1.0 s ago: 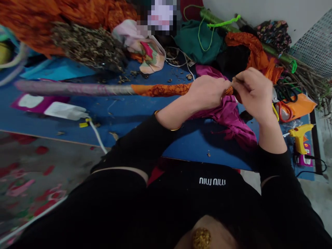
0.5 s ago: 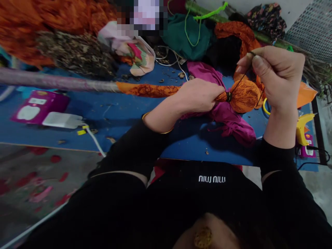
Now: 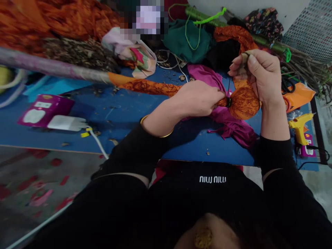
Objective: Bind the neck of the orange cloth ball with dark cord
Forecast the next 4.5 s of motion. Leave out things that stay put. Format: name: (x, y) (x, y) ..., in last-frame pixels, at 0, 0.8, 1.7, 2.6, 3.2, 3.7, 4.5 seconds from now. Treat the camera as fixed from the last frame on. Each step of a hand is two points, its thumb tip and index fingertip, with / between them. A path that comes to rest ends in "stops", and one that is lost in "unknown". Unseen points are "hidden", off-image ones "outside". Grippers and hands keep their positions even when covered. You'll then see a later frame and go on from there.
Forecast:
stick with orange cloth ball: (153, 88) (151, 82) (122, 73) (204, 56) (163, 91) (161, 90) (158, 86)
dark cord: (229, 95) (231, 91) (215, 58) (220, 54) (229, 62) (228, 66) (234, 78)
left hand: (211, 102)/(214, 102) (216, 92)/(225, 87) (198, 66)/(204, 47) (209, 71)/(216, 58) (218, 77)/(224, 69) (216, 80)/(218, 77) (216, 81)/(220, 82)
right hand: (245, 55)/(235, 61) (243, 58)/(242, 67) (301, 42)/(307, 45) (218, 76)/(219, 86) (238, 57)/(230, 82) (237, 56)/(230, 80) (229, 58)/(235, 78)

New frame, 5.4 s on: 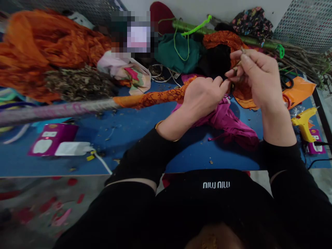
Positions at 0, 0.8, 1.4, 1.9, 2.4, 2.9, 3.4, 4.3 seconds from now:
stick with orange cloth ball: (156, 98) (150, 97) (146, 100) (159, 99) (165, 99) (164, 99) (165, 101) (166, 104)
dark cord: (231, 83) (228, 76) (221, 63) (218, 67) (218, 69) (219, 78) (224, 86) (236, 90)
left hand: (217, 87)/(224, 86) (213, 88)/(220, 77) (209, 78)/(211, 65) (211, 78)/(216, 66) (214, 81)/(218, 71) (211, 86)/(219, 80) (212, 91)/(217, 81) (221, 91)/(228, 87)
right hand: (236, 49)/(238, 74) (239, 76)/(246, 76) (211, 81)/(217, 90) (232, 67)/(225, 86) (227, 66)/(224, 89) (238, 54)/(233, 80) (232, 62)/(227, 82) (230, 63)/(235, 82)

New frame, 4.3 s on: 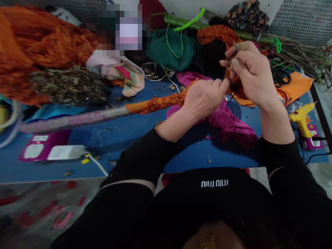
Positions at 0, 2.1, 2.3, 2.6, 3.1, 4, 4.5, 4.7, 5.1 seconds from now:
stick with orange cloth ball: (161, 103) (148, 95) (158, 97) (161, 97) (162, 98) (156, 97) (158, 99) (154, 95) (139, 85)
dark cord: (232, 87) (207, 58) (214, 62) (213, 63) (209, 69) (229, 84) (230, 85) (229, 80) (221, 74)
left hand: (217, 88)/(225, 84) (203, 73)/(210, 61) (208, 75)/(214, 63) (207, 75)/(215, 63) (206, 80)/(210, 70) (214, 84)/(223, 81) (217, 86)/(224, 85) (216, 83)/(220, 83) (202, 84)/(212, 73)
right hand: (225, 58)/(231, 79) (221, 76)/(213, 89) (220, 58)/(221, 83) (220, 62)/(219, 86) (216, 64)/(217, 87) (224, 53)/(223, 74) (224, 56)/(222, 73) (239, 45)/(237, 64) (269, 37)/(270, 48)

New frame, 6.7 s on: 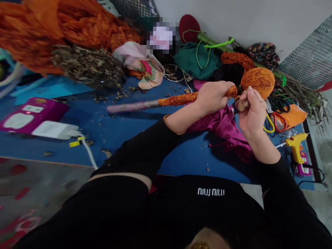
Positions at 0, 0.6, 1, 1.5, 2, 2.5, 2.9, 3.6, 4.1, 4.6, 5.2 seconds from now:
stick with orange cloth ball: (182, 100) (182, 102) (181, 103) (177, 104) (178, 108) (174, 102) (169, 92) (161, 95) (172, 97) (180, 99) (178, 101)
dark cord: (239, 91) (237, 97) (239, 97) (242, 104) (246, 105) (245, 102) (237, 95) (239, 79) (236, 82) (238, 88) (237, 96)
left hand: (225, 97)/(233, 89) (225, 100)/(229, 93) (225, 101)/(228, 98) (225, 107)/(228, 104) (230, 105)/(237, 101) (227, 102)/(232, 100) (223, 99)/(231, 93) (225, 89)/(235, 79) (225, 89)/(233, 83) (228, 92)/(234, 85) (225, 98)/(231, 92)
right hand: (249, 88)/(235, 96) (246, 84)/(237, 100) (247, 88)/(242, 103) (244, 84)/(241, 99) (245, 85)/(240, 96) (268, 76)/(262, 91) (283, 77)/(283, 87) (234, 92)/(235, 94) (240, 101)/(232, 108) (243, 93)/(236, 109) (250, 87)/(242, 99)

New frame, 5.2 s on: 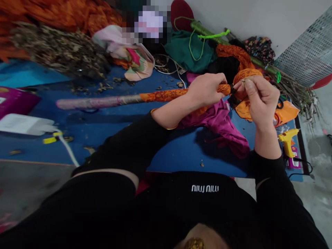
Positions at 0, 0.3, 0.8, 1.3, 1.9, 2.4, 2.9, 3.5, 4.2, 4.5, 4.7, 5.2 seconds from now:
stick with orange cloth ball: (170, 95) (170, 96) (169, 97) (167, 95) (164, 88) (153, 78) (157, 85) (157, 91) (171, 96) (173, 97) (169, 96) (168, 99)
dark cord: (232, 90) (234, 92) (235, 93) (235, 95) (238, 97) (231, 91) (231, 85) (232, 71) (235, 84) (236, 86) (236, 91) (236, 95)
left hand: (220, 93)/(226, 87) (220, 97)/(226, 90) (220, 97)/(225, 91) (218, 99)/(223, 95) (221, 96)/(225, 95) (217, 93)/(224, 88) (222, 86)/(229, 77) (219, 81)/(225, 73) (222, 90)/(227, 84) (222, 92)/(227, 87) (221, 93)/(225, 90) unknown
right hand: (245, 80)/(237, 93) (242, 78)/(235, 90) (249, 74)/(238, 87) (236, 78)/(233, 89) (248, 73)/(247, 88) (265, 71)/(268, 79) unknown

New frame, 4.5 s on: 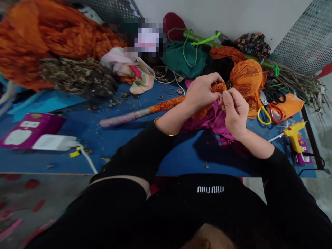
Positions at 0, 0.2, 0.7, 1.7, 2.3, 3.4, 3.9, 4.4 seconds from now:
stick with orange cloth ball: (172, 103) (169, 103) (168, 105) (166, 110) (168, 110) (159, 100) (151, 100) (167, 104)
dark cord: (228, 85) (229, 90) (230, 94) (237, 97) (238, 99) hidden (225, 74) (228, 78)
right hand: (225, 90)/(220, 106) (234, 80)/(227, 97) (233, 80)/(231, 95) (236, 77)/(238, 90) (236, 76)/(239, 93) unknown

